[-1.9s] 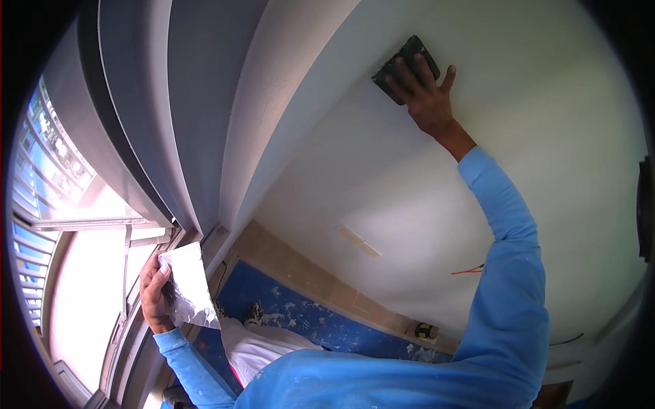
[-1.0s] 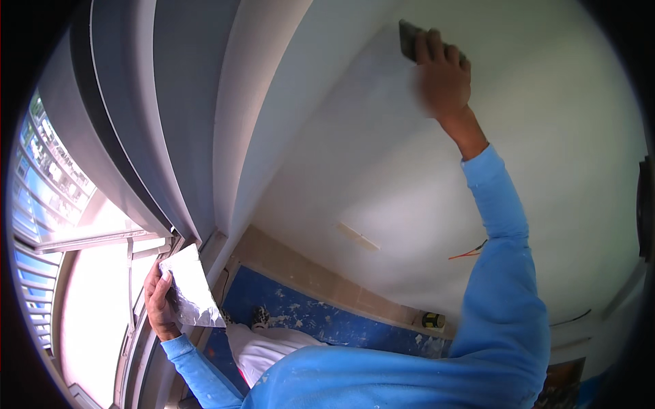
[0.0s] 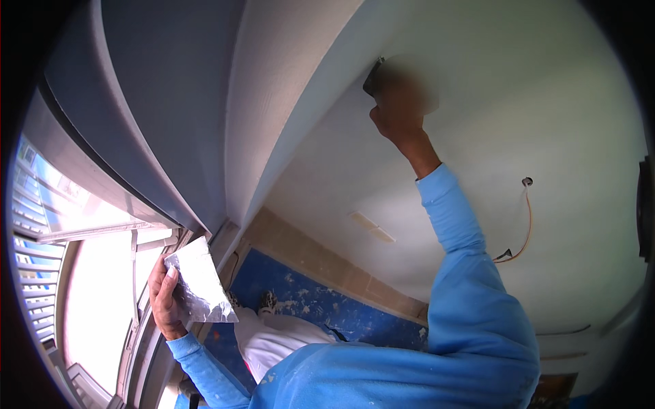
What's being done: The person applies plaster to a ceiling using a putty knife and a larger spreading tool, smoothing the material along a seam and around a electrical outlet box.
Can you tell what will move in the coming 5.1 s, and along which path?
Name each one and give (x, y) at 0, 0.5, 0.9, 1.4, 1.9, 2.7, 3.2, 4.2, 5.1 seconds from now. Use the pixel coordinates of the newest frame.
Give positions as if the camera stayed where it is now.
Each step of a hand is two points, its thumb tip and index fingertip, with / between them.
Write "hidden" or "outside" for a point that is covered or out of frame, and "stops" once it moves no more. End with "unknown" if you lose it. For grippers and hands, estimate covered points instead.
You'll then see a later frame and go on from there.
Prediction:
dark steel putty blade: (383, 80) (357, 115) (398, 99) (396, 66) (402, 86) (404, 52) (377, 88) (376, 99) (388, 102)
left hand: (171, 271)/(174, 255) (172, 271)/(174, 257) (169, 276)/(170, 257) (167, 279)/(166, 259) (162, 282)/(158, 261) (170, 275)/(173, 252) (172, 277)/(173, 255) (169, 272)/(175, 253) (173, 275)/(179, 258)
right hand: (382, 106)/(389, 74) (355, 135)/(358, 107) (405, 113)/(389, 99) (403, 81)/(386, 70) (411, 105)/(397, 89) (408, 78)/(410, 46) (379, 107)/(376, 77) (384, 112)/(365, 95) (393, 110)/(378, 96)

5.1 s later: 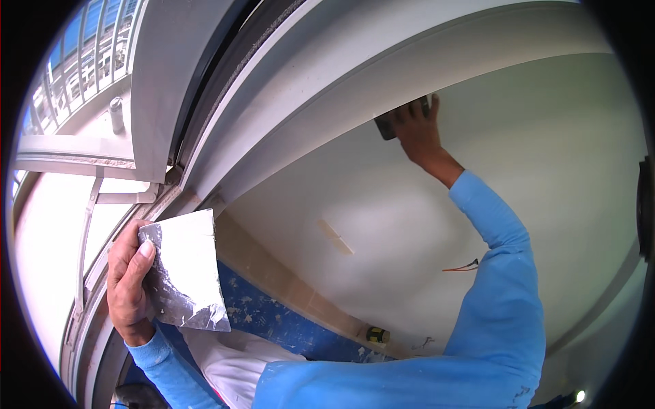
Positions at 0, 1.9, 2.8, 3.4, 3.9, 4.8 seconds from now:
wide steel putty blade with white plaster: (184, 272) (130, 221) (368, 350) (372, 342) (361, 354) (359, 351)
dark steel putty blade: (401, 117) outside (339, 380) (336, 387) (333, 380) (337, 381)
left hand: (146, 247)/(153, 226) (108, 207)/(103, 179) (368, 343)/(366, 342) (377, 336)/(372, 335) (368, 350)/(365, 347) (362, 350)/(359, 347)
right hand: (403, 124)/(394, 109) outside (339, 384)/(335, 383) (336, 382)/(338, 380) stops

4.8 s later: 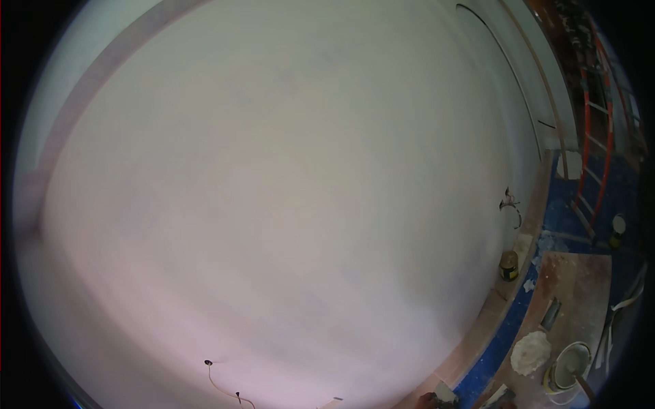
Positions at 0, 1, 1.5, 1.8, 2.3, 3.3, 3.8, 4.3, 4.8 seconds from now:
wide steel putty blade with white plaster: (444, 395) (454, 333) (511, 292) (538, 260) (586, 258) (586, 255) (586, 247) (580, 220) (569, 209)
dark steel putty blade: (499, 398) outside (514, 359) (535, 319) (523, 291) (542, 262) (541, 264) (541, 235) (532, 223)
wooden work table with plywood top: (558, 332) (558, 332) (558, 332) (558, 332) (558, 332) (565, 318) (569, 308) (578, 264) (576, 241)
left hand: (442, 393)/(443, 390) (446, 326)/(449, 328) (508, 279)/(512, 282) (540, 248)/(542, 252) (593, 252)/(590, 256) (597, 254)/(596, 255) (595, 248)/(593, 250) (586, 219)/(587, 227) (579, 208)/(578, 212)
right hand: (493, 408)/(498, 395) outside (510, 364)/(510, 364) (529, 322)/(530, 324) (523, 287)/(523, 294) (541, 260)/(539, 265) (539, 259)/(537, 265) (535, 230)/(534, 237) (529, 219)/(530, 226)

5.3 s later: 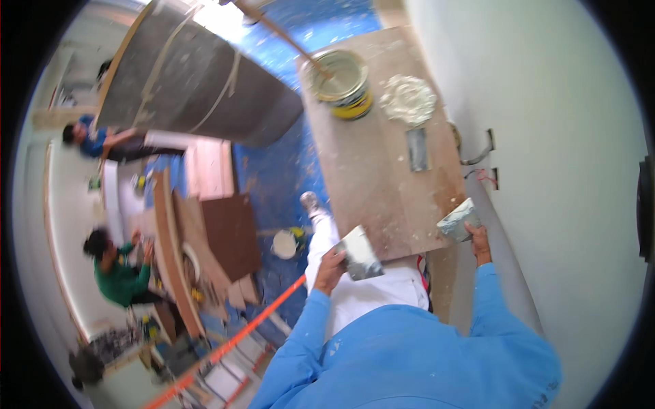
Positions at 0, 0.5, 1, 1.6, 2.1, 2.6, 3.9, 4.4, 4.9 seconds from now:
wide steel putty blade with white plaster: (358, 255) (296, 185) hidden hidden (316, 101) (312, 98) (338, 61) (391, 166) (386, 166)
dark steel putty blade: (458, 220) (425, 259) (381, 254) (360, 253) (372, 267) (360, 260) (379, 128) (378, 251) (378, 290)
yellow and green paint can with stirring stick: (342, 85) (342, 85) (342, 85) (342, 85) (342, 85) (342, 85) (345, 90) (367, 210) (398, 225)
left hand: (343, 252)/(348, 244) (284, 177)/(293, 175) (377, 135)/(386, 138) (391, 123)/(399, 129) (313, 102)/(321, 100) (316, 91)/(318, 93) (347, 74)/(357, 78) (390, 167)/(392, 182) (392, 153)/(394, 166)
right hand: (467, 224)/(466, 218) (425, 267)/(431, 266) (375, 255)/(383, 256) (356, 264)/(361, 262) (369, 275)/(373, 271) (362, 270)/(366, 264) (369, 127)/(367, 117) (370, 247)/(377, 233) (373, 280)/(382, 273)

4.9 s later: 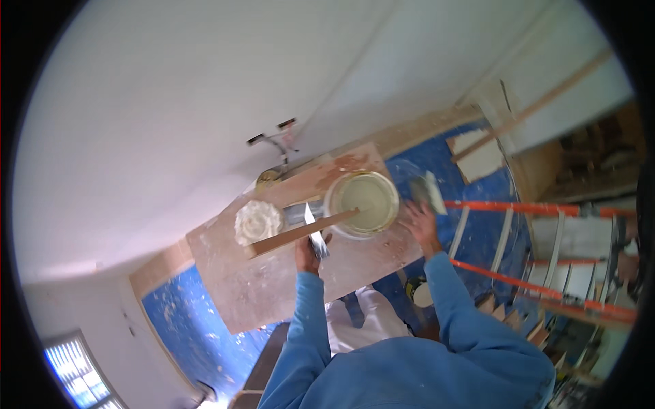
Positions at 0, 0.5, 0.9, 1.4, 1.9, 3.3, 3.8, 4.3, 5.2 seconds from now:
wide steel putty blade with white plaster: (315, 233) (290, 313) (294, 309) (295, 309) (294, 310) (255, 317) (255, 322) (256, 324) (290, 320)
dark steel putty blade: (428, 193) (431, 222) (430, 220) (373, 320) (387, 314) (424, 255) (426, 253) (431, 258) (411, 193)
wooden work table with plywood top: (302, 240) (301, 243) (303, 243) (298, 246) (299, 243) (278, 256) (328, 240) (340, 246) (315, 234)
left hand: (301, 231)/(312, 226) (278, 319)/(282, 311) (278, 317)/(282, 314) (281, 312)/(286, 311) (281, 311)/(286, 311) (263, 323)/(264, 320) (261, 323)/(267, 324) (263, 325)/(267, 325) (280, 322)/(282, 323)
right hand: (422, 202)/(412, 198) (429, 229)/(420, 230) (428, 227)/(418, 225) (373, 331)/(375, 338) (382, 328)/(381, 333) (421, 257)/(417, 256) (420, 258)/(418, 257) (426, 263)/(421, 263) (406, 201)/(401, 213)

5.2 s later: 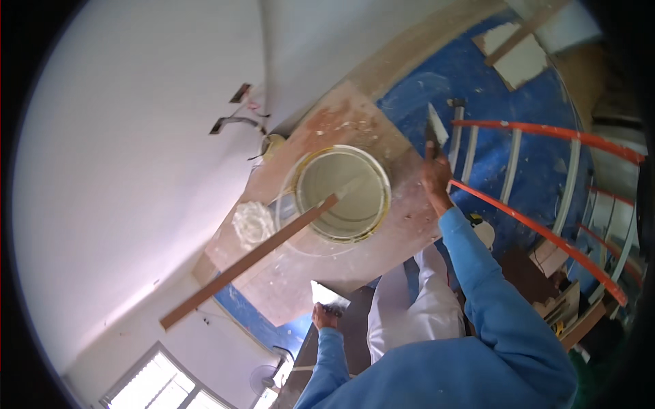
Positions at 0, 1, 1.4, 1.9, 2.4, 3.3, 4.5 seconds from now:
wide steel putty blade with white plaster: (329, 299) (315, 308) (302, 304) (279, 311) (258, 324) (233, 289) (233, 263)
dark steel putty blade: (435, 130) (393, 305) (378, 291) (288, 256) (281, 271) (298, 281) (323, 317)
wooden work table with plywood top: (325, 210) (304, 237) (293, 241) (293, 241) (293, 241) (293, 241) (292, 250)
left hand: (319, 304)/(321, 303) (308, 315)/(310, 312) (297, 314)/(297, 308) (277, 322)/(278, 316) (254, 331)/(255, 325) (224, 288)/(232, 284) (229, 258)/(229, 256)
right hand: (429, 144)/(428, 158) (403, 313)/(415, 312) (385, 303)/(400, 303) (292, 262)/(298, 258) (276, 271)/(284, 268) (298, 288)/(304, 282) (321, 323)/(322, 315)

